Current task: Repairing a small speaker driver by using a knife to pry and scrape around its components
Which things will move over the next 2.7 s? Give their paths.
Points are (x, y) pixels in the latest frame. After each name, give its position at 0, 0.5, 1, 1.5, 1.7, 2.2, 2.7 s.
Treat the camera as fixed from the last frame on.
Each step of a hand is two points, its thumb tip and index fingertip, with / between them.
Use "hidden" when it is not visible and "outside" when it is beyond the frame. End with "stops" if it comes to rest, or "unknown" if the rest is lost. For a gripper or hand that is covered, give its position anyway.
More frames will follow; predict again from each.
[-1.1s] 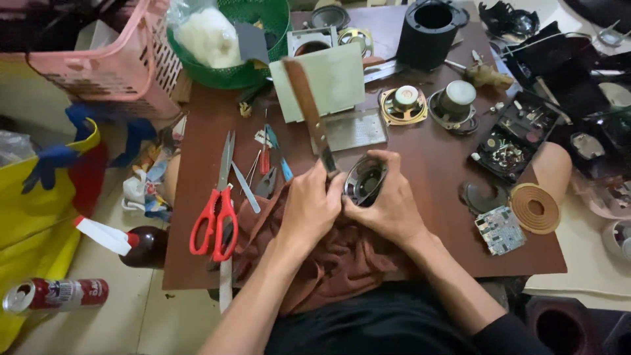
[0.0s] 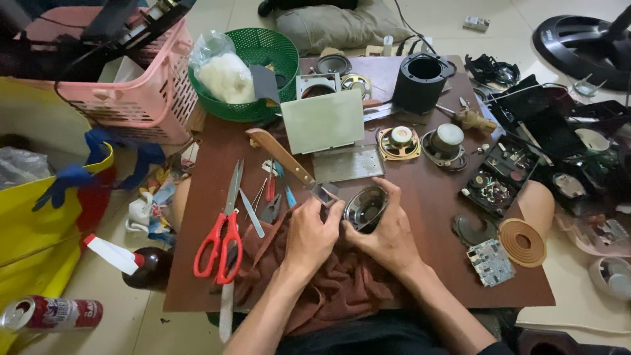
wooden-handled knife: (294, 167) (291, 159) (286, 164) (290, 160) (284, 164) (310, 146) (336, 139)
left hand: (340, 202)/(336, 206) (339, 204)/(338, 202) (341, 207)/(341, 204) (342, 198)/(341, 195) (340, 208)/(341, 203) (346, 193)/(347, 190) (359, 185)/(358, 181)

